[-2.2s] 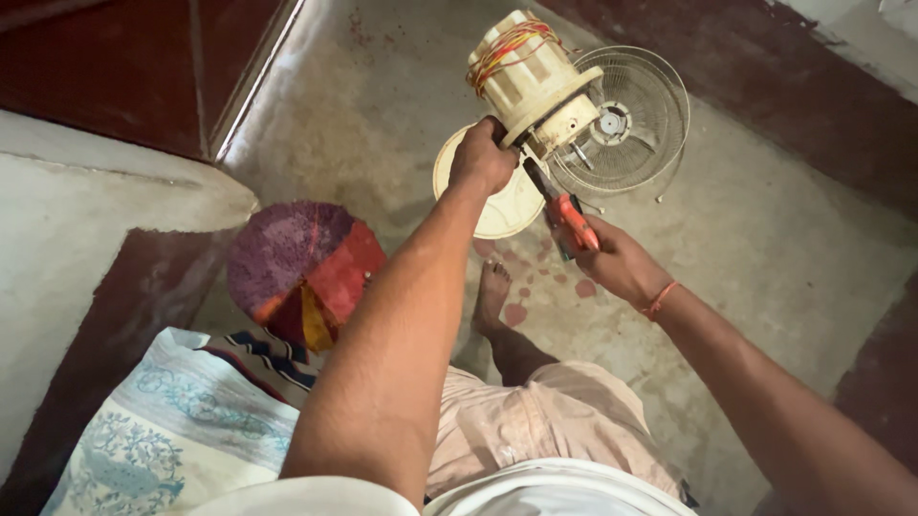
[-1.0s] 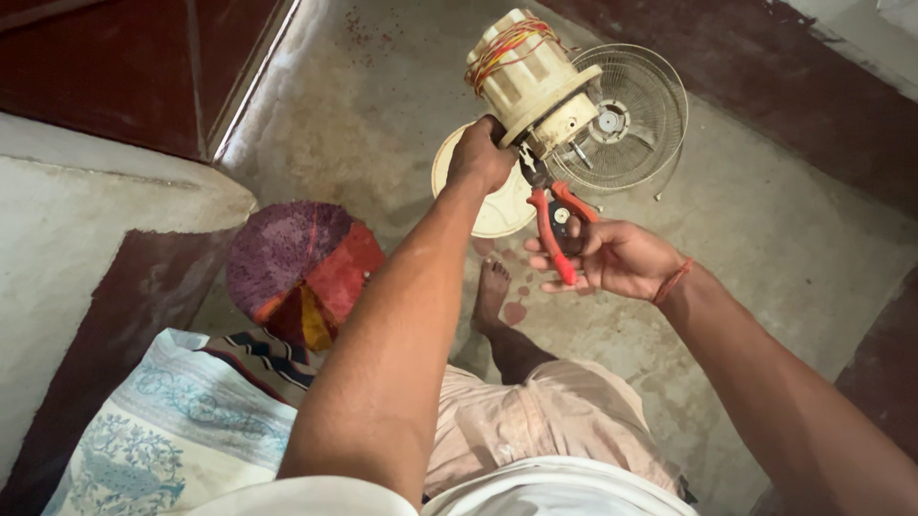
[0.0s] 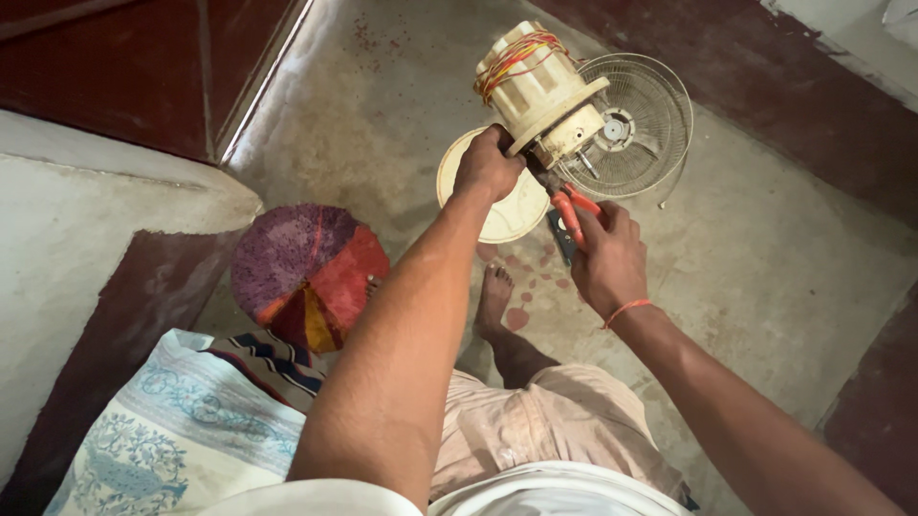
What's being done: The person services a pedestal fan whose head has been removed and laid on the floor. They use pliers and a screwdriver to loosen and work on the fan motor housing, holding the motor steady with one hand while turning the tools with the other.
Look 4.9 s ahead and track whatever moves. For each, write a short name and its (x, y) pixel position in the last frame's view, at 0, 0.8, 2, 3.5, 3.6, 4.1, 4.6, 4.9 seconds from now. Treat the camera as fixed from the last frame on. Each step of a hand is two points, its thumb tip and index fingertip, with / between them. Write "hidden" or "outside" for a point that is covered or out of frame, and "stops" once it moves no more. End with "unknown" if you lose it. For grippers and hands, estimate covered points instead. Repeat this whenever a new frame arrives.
red-handled pliers: (568, 202) (573, 209) (563, 209) (568, 202) (569, 202) (558, 219) (569, 209) (568, 207)
right hand: (584, 252)/(576, 210) (593, 265)/(585, 238) (579, 265)/(566, 228) (584, 251)/(575, 208) (581, 245)/(575, 210) (580, 273)/(552, 244) (577, 255)/(574, 214) (585, 261)/(578, 210)

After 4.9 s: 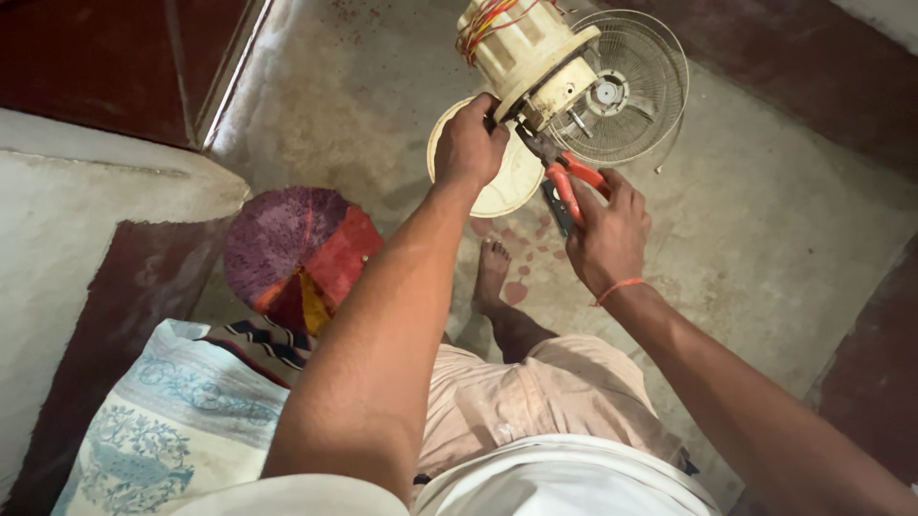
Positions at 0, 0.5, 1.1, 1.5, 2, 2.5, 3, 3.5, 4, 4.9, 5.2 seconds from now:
right hand: (581, 228)/(573, 176) (572, 223)/(538, 206) (578, 229)/(569, 189) (568, 215)/(566, 177) (568, 223)/(561, 211) (569, 234)/(555, 209) (579, 223)/(565, 183) (579, 222)/(566, 178) (566, 226)/(527, 203) (562, 219)/(546, 211) (577, 235)/(549, 216)

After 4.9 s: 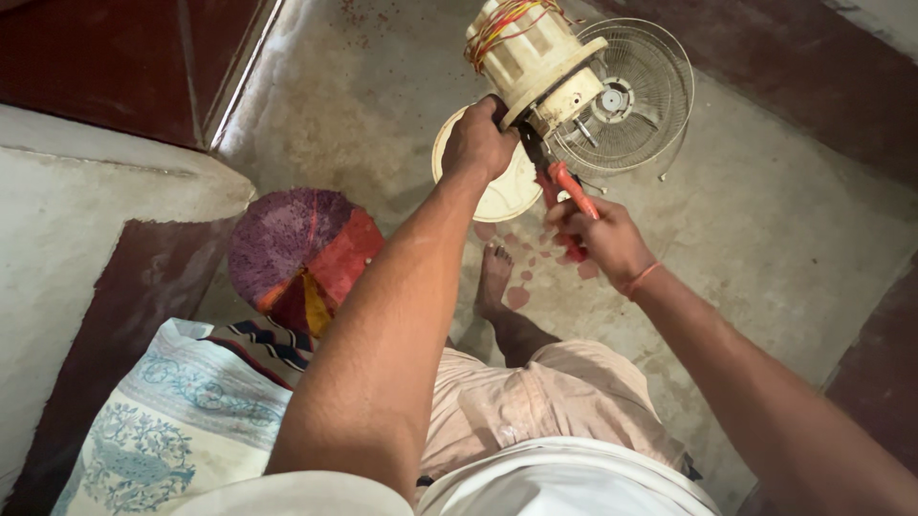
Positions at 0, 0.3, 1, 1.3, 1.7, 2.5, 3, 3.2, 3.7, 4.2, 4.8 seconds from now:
right hand: (566, 225)/(550, 217) (581, 242)/(553, 222) (586, 236)/(576, 201) (582, 225)/(575, 191) (579, 228)/(563, 200) (577, 234)/(567, 192) (587, 227)/(578, 185) (579, 230)/(563, 203) (583, 241)/(561, 210) (579, 230)/(562, 195) (582, 238)/(567, 226)

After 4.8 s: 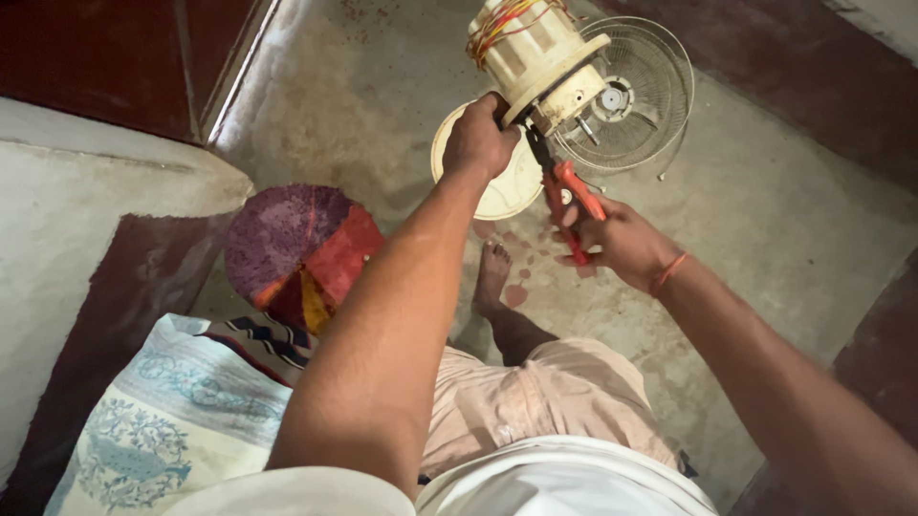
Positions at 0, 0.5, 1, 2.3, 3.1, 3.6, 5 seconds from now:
right hand: (581, 236)/(566, 224) (575, 226)/(563, 191) (581, 235)/(557, 212) (579, 220)/(563, 197) (585, 230)/(568, 189) (579, 226)/(572, 187) (579, 226)/(568, 195)

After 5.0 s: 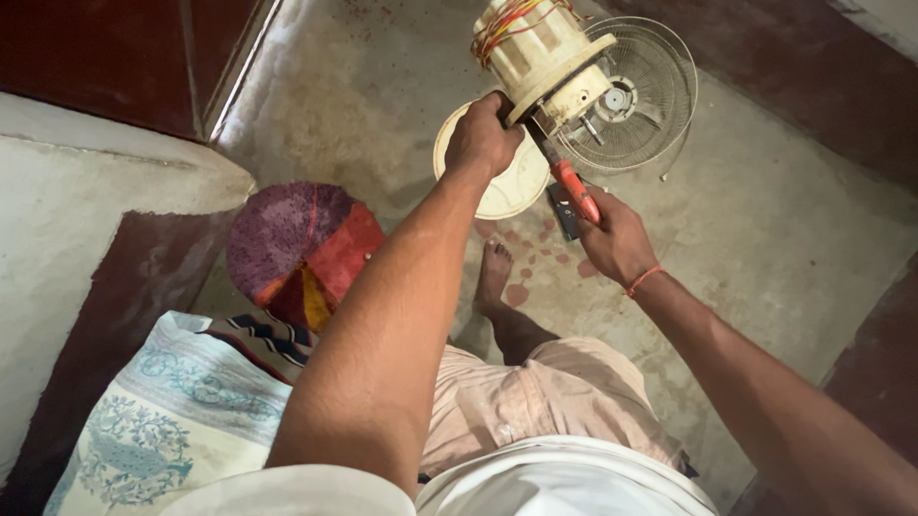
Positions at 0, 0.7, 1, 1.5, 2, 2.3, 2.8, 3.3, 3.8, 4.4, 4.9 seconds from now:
right hand: (583, 226)/(571, 195) (580, 232)/(561, 210) (582, 227)/(572, 198) (577, 230)/(567, 194) (576, 230)/(563, 198) (573, 224)/(558, 205) (582, 240)/(560, 209) (583, 226)/(571, 186) (578, 236)/(554, 214) (579, 229)/(562, 198) (579, 226)/(564, 204)

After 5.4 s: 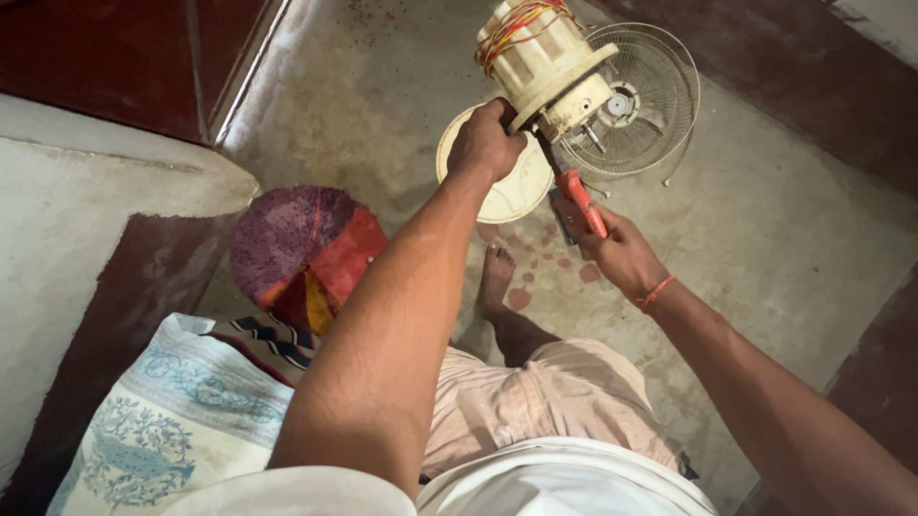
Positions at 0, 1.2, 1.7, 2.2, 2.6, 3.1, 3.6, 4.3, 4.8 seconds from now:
right hand: (582, 244)/(560, 209) (580, 235)/(562, 206) (573, 248)/(554, 229) (589, 234)/(579, 194) (582, 228)/(578, 187) (582, 246)/(556, 214) (589, 235)/(580, 196) (576, 238)/(567, 217) (587, 230)/(577, 187)

